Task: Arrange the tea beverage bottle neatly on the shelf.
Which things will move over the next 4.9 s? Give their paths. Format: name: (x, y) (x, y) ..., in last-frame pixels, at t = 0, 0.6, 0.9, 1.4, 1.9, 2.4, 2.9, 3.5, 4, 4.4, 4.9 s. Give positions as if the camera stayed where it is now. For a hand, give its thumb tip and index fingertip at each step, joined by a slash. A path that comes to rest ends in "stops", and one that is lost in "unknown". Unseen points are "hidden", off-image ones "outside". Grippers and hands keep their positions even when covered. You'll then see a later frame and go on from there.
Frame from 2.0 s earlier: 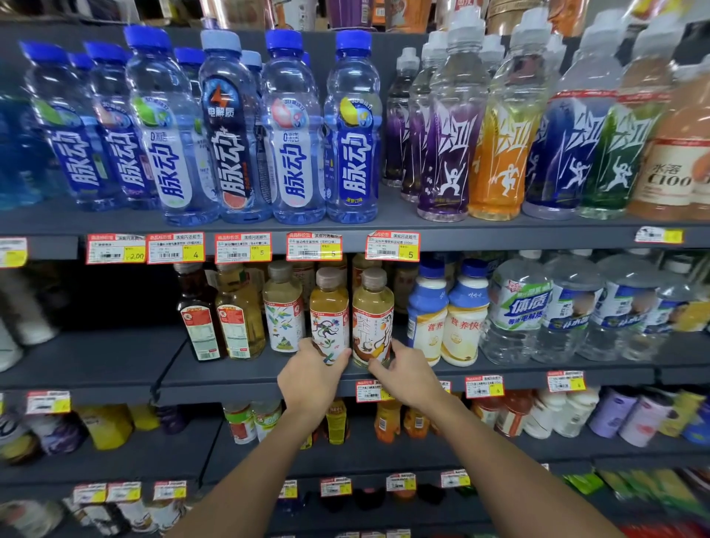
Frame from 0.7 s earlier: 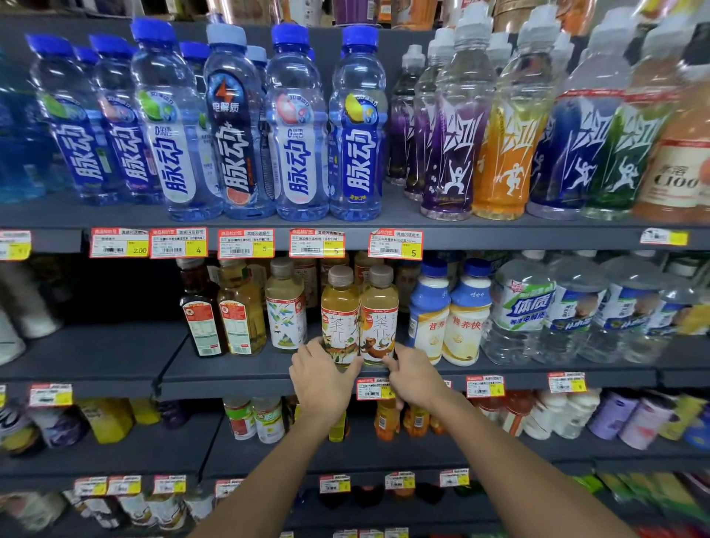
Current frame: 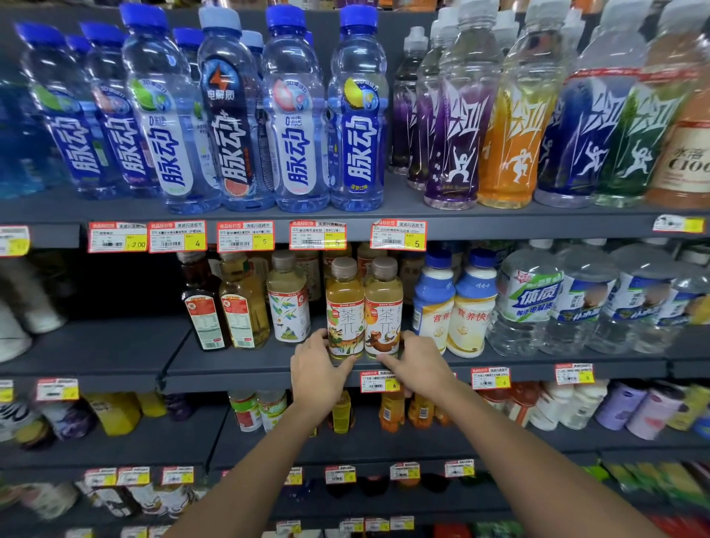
pale Tea Pi bottle with white and blue label: (288, 298) (288, 298) (288, 298) (288, 298) (288, 298) (288, 298) (288, 298) (289, 301) (299, 309) stops
yellow Oriental Leaf square tea bottle: (243, 303) (243, 303) (243, 303) (243, 303) (243, 303) (243, 303) (243, 303) (244, 303) (246, 302) (251, 303) (258, 310)
left hand: (354, 354)/(330, 331) (353, 357)/(331, 326) (352, 358)/(330, 326) (352, 356)/(331, 328) (355, 358)/(336, 325) (256, 356)/(246, 344) (256, 345)/(230, 343) (263, 341)/(230, 345) (275, 341)/(238, 347) (263, 345)/(235, 340) (269, 350)/(236, 328)
right hand: (379, 354)/(395, 348) (379, 357)/(395, 351) (379, 355)/(397, 350) (379, 354)/(397, 347) (377, 356)/(395, 344) (326, 358)/(337, 369) (284, 344)/(311, 336) (276, 333)/(305, 335) (287, 345)/(316, 344) (289, 345)/(319, 341) (290, 344)/(321, 340)

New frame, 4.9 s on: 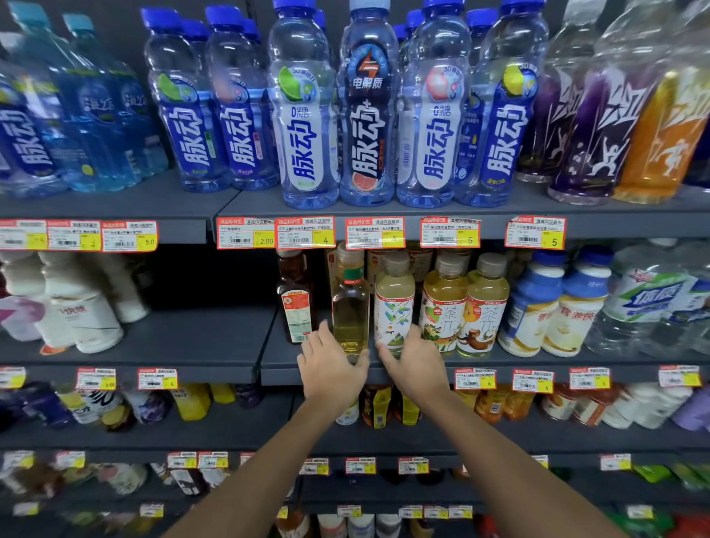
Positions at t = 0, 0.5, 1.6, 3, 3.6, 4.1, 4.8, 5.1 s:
left hand: (362, 346)/(325, 322) (347, 352)/(332, 323) (352, 348)/(334, 322) (349, 356)/(331, 322) (351, 357)/(333, 321) (306, 334)/(274, 330) (308, 334)/(280, 318) (310, 344)/(281, 321)
right hand: (381, 340)/(408, 335) (377, 349)/(400, 339) (401, 346)/(414, 344) (383, 350)/(409, 360) (391, 352)/(409, 362) (344, 358)/(373, 347) (334, 347)/(367, 356) (334, 347)/(368, 355)

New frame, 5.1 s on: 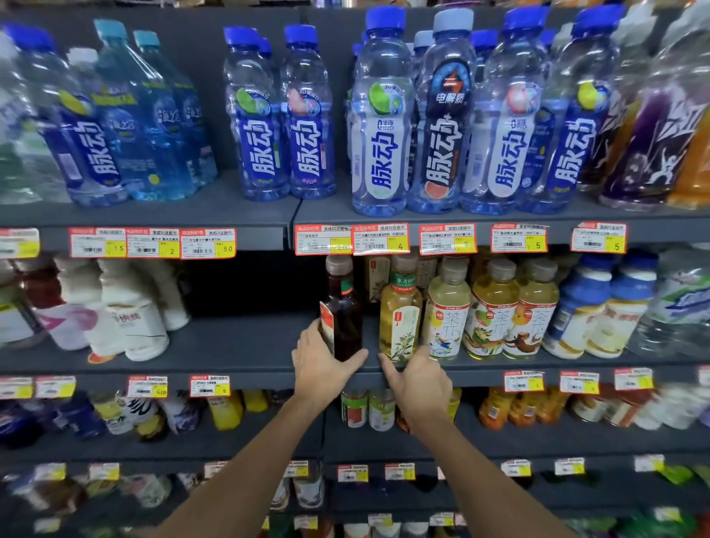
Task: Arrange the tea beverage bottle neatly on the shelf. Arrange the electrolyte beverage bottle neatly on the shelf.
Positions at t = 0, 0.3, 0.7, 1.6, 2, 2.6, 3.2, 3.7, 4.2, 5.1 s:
clear electrolyte bottle with green, white and red label: (354, 408) (354, 408) (354, 408) (354, 408) (354, 408) (354, 408) (354, 408) (355, 405) (351, 384) (352, 390)
clear electrolyte bottle with green and white label: (382, 410) (382, 410) (382, 410) (382, 410) (382, 410) (382, 410) (382, 410) (382, 405) (381, 385) (382, 408)
left hand: (363, 349)/(330, 327) (363, 352)/(335, 315) (369, 347)/(335, 324) (347, 361)/(335, 330) (349, 361)/(332, 327) (351, 361)/(333, 330) (358, 405)/(339, 399) (365, 419)/(352, 404) (369, 415)/(344, 396) (363, 428)/(353, 411)
right hand: (385, 352)/(417, 359) (384, 351)/(417, 357) (383, 352)/(417, 357) (383, 357)/(418, 358) (396, 359)/(416, 361) (399, 360)/(417, 362) (393, 401)/(406, 423) (387, 414)/(403, 394) (374, 415)/(395, 406) (370, 442)/(394, 431)

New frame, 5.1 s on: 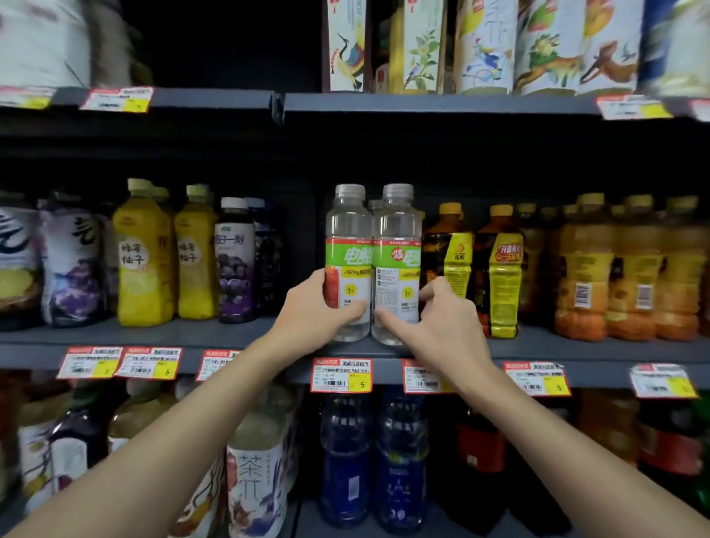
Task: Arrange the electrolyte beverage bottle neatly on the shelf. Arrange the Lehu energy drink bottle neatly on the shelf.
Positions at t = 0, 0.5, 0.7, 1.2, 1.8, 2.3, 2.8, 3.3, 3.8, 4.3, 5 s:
black and yellow Lehu energy drink bottle: (448, 264) (448, 264) (448, 264) (448, 264) (448, 264) (448, 264) (448, 264) (454, 267) (451, 269) (467, 273) (475, 270)
black and yellow Lehu energy drink bottle: (499, 272) (499, 272) (499, 272) (499, 272) (499, 272) (499, 272) (499, 272) (504, 273) (495, 273) (519, 274) (522, 275)
left hand: (364, 305)/(348, 280) (364, 317)/(342, 280) (361, 318)/(343, 282) (358, 345)/(342, 283) (358, 352)/(342, 288) (358, 353)/(341, 288) (397, 301)/(366, 255) (491, 316)/(448, 273) (466, 309)/(426, 284) (491, 304)/(453, 303) (493, 312)/(459, 310)
right hand: (377, 311)/(417, 304) (382, 307)/(419, 282) (380, 306)/(403, 294) (380, 345)/(403, 287) (393, 351)/(402, 297) (392, 350)/(402, 300) (425, 317)/(437, 290) (494, 289)/(524, 271) (483, 309)/(498, 299) (500, 303)/(512, 305) (511, 307)/(527, 276)

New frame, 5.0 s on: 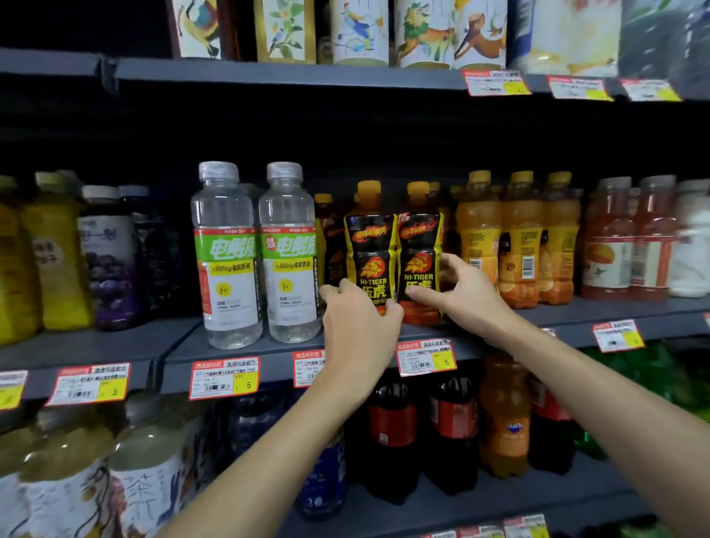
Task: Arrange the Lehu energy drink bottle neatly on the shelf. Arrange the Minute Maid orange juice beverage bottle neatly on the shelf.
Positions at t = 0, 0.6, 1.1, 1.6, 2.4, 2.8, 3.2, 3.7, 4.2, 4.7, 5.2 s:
black and yellow Lehu energy drink bottle: (372, 253) (368, 253) (378, 253) (370, 256) (359, 257) (359, 259) (360, 259) (357, 257) (356, 258) (378, 260) (378, 260)
left hand: (389, 294)/(358, 294) (393, 287)/(361, 296) (403, 290)/(394, 284) (400, 290)/(373, 288) (387, 329)/(343, 295) (387, 327)/(337, 287) (384, 331)/(343, 298) (378, 328)/(341, 298) (374, 327)/(338, 300) (451, 298)/(430, 280) (512, 279)/(465, 276)
right hand: (407, 287)/(427, 254) (404, 301)/(418, 269) (410, 297)/(423, 275) (408, 303)/(421, 276) (423, 327)/(417, 288) (421, 325)/(414, 286) (423, 325)/(417, 288) (420, 325)/(416, 289) (418, 324)/(414, 287) (483, 291)/(478, 276) (513, 273)/(540, 287)

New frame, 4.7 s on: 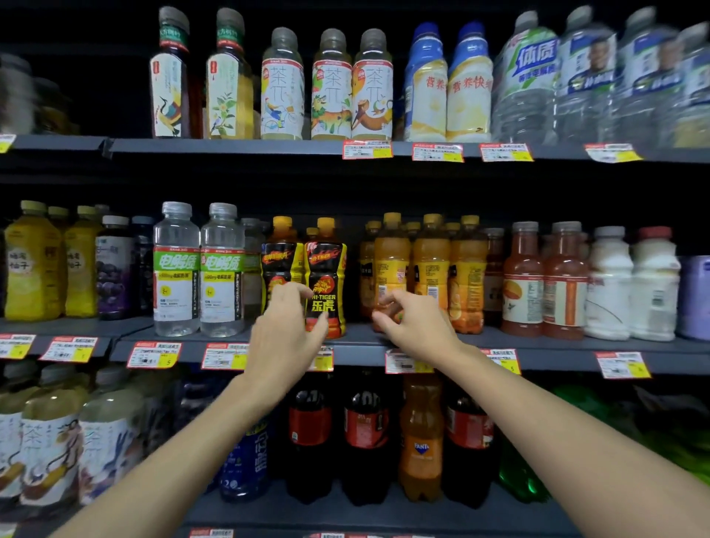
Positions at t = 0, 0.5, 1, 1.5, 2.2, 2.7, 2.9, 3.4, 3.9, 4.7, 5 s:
left hand: (327, 312)/(310, 295) (414, 306)/(376, 300) (407, 314)/(381, 308) (405, 316)/(381, 308) (403, 337)/(377, 303) (399, 338)/(375, 306) (403, 331)/(378, 301) (402, 314)/(370, 291) (410, 319)/(376, 302) (397, 334)/(370, 294) (397, 335)/(366, 299)
right hand: (374, 311)/(379, 300) (414, 300)/(444, 316) (420, 303)/(447, 314) (419, 309)/(437, 313) (422, 336)/(428, 306) (422, 339)/(429, 302) (423, 327)/(429, 302) (424, 325)/(431, 304) (424, 326)/(432, 302) (419, 336)/(425, 303) (417, 336)/(430, 302)

